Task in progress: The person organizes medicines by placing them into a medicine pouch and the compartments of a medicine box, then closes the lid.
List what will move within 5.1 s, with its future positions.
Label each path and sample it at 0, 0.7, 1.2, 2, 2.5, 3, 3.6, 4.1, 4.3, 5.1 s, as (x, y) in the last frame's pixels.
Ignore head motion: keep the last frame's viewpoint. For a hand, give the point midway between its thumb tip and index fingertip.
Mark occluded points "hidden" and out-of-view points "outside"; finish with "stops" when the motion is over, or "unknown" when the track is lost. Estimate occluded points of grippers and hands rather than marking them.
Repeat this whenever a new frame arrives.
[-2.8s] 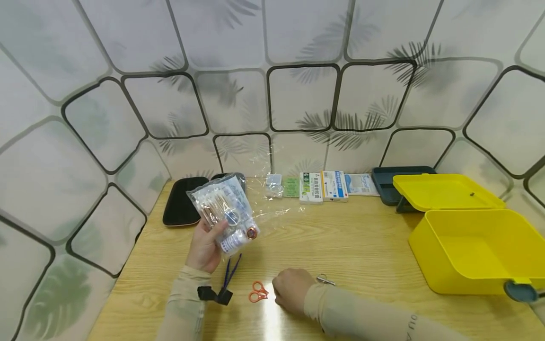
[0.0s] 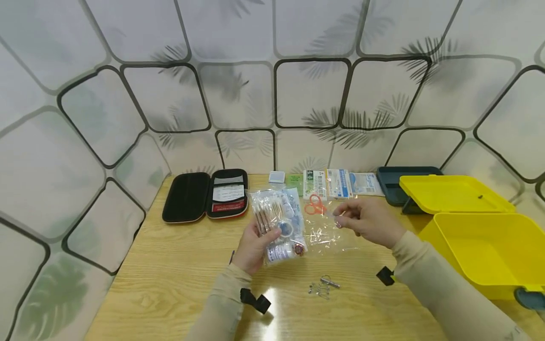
clear plastic bag of first-aid supplies: (283, 224) (290, 230) (291, 231) (292, 233) (294, 234) (274, 221) (247, 210) (251, 211) (252, 211) (266, 218)
small orange-handled scissors: (320, 208) (306, 208) (307, 207) (301, 211) hidden hidden hidden hidden hidden hidden
silver whistle with key ring: (330, 282) (330, 282) (330, 282) (330, 282) (330, 282) (330, 282) (330, 282) (327, 278) (328, 274) (365, 217)
left hand: (278, 220) (284, 224) (285, 225) (286, 226) (288, 227) (268, 216) (245, 208) (248, 208) (250, 209) (263, 214)
right hand: (335, 220) (323, 220) (323, 215) (313, 219) (304, 226) (326, 209) (327, 259) (325, 277) (327, 272) (360, 210)

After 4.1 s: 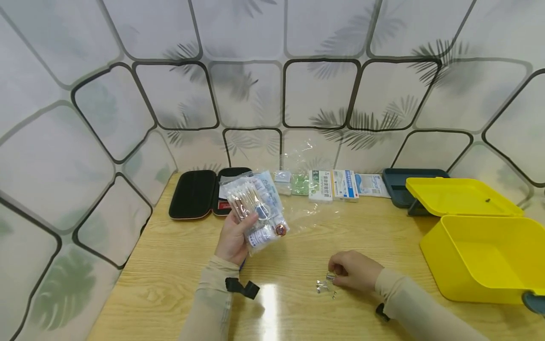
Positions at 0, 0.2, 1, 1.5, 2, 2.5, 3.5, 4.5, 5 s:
clear plastic bag of first-aid supplies: (258, 209) (260, 210) (273, 216) (290, 225) (298, 232) (301, 235) (279, 220) (268, 212) (268, 213)
silver whistle with key ring: (332, 278) (334, 273) (374, 217) (350, 211) (330, 220) (320, 219) hidden hidden hidden
bunch of safety pins: (325, 288) (325, 288) (325, 288) (325, 288) (325, 288) (325, 288) (325, 288) (325, 284) (328, 265)
left hand: (255, 206) (257, 207) (270, 213) (285, 221) (294, 227) (298, 229) (275, 214) (264, 207) (264, 207)
right hand: (330, 277) (332, 272) (368, 210) (344, 208) (325, 221) (316, 221) (345, 213) (319, 279) (326, 261)

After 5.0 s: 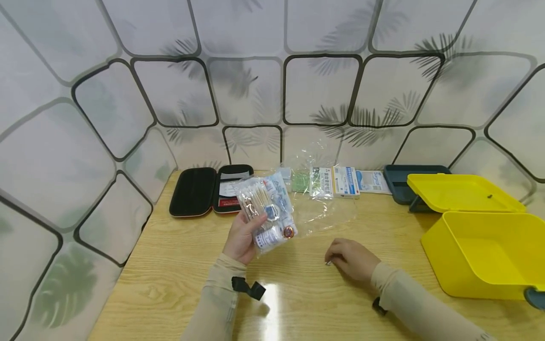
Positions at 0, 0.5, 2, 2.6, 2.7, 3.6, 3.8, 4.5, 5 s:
clear plastic bag of first-aid supplies: (268, 211) (269, 211) (282, 219) (290, 225) (291, 225) (296, 230) (293, 228) (263, 212) (240, 199)
bunch of safety pins: (329, 263) (331, 257) (359, 192) (324, 211) hidden hidden hidden hidden hidden
left hand: (264, 205) (264, 205) (278, 212) (286, 220) (286, 220) (292, 223) (288, 220) (260, 206) (236, 194)
right hand: (327, 259) (328, 260) (354, 194) (325, 209) (321, 207) (319, 218) (330, 217) (355, 207) (268, 259)

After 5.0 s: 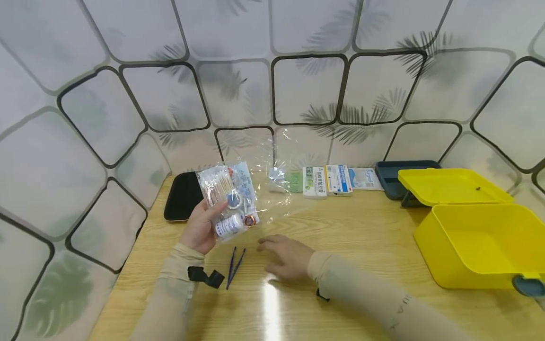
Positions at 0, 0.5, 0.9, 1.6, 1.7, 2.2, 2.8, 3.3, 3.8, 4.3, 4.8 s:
clear plastic bag of first-aid supplies: (232, 200) (239, 204) (245, 208) (255, 213) (257, 214) (260, 215) (259, 216) (257, 215) (268, 219) (276, 224) (275, 223)
blue plastic tweezers: (234, 267) (237, 262) (281, 242) (321, 227) (324, 228) (331, 230) (347, 188) (345, 182) (319, 197) (303, 202) (304, 205)
left hand: (228, 195) (235, 199) (241, 202) (250, 207) (251, 208) (255, 210) (253, 209) (252, 209) (263, 213) (271, 217) (270, 216)
right hand: (261, 259) (233, 289) (277, 266) (323, 250) (326, 243) (334, 234) (353, 195) (357, 190) (335, 204) (324, 216) (325, 218)

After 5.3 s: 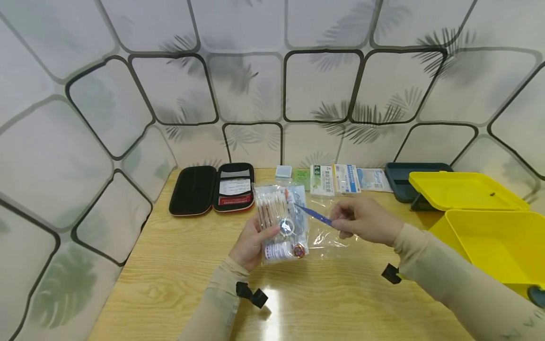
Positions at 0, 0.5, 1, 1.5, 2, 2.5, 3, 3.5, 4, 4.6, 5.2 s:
clear plastic bag of first-aid supplies: (284, 224) (288, 226) (283, 222) (288, 225) (289, 227) (286, 225) (271, 206) (305, 208) (315, 241) (317, 244) (322, 250)
blue plastic tweezers: (315, 215) (310, 212) (318, 204) (306, 211) (305, 216) (300, 211) (281, 188) (304, 187) (305, 224) (308, 224) (310, 230)
left hand: (279, 217) (283, 221) (278, 215) (283, 219) (284, 220) (281, 218) (266, 204) (293, 213) (292, 220) (297, 219) (297, 224)
right hand: (332, 224) (324, 223) (329, 219) (317, 230) (308, 226) (319, 214) (368, 192) (328, 206) (332, 221) (333, 217) (342, 219)

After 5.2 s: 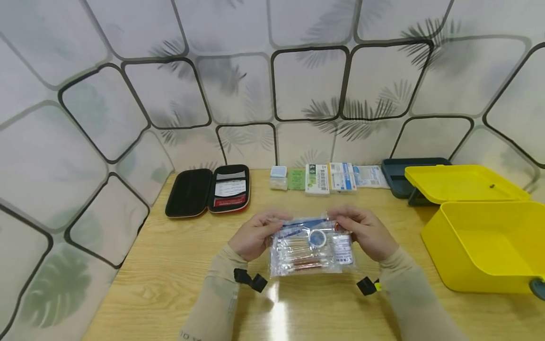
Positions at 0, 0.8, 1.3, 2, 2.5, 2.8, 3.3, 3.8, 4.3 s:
clear plastic bag of first-aid supplies: (312, 245) (313, 241) (319, 228) (315, 219) (307, 229) (316, 239) (318, 243) (316, 244) (317, 249)
left hand: (286, 219) (279, 219) (281, 218) (271, 207) (268, 208) (280, 212) (285, 218) (283, 216) (280, 230)
right hand: (332, 214) (336, 214) (341, 207) (341, 205) (343, 203) (345, 204) (347, 208) (353, 205) (355, 209)

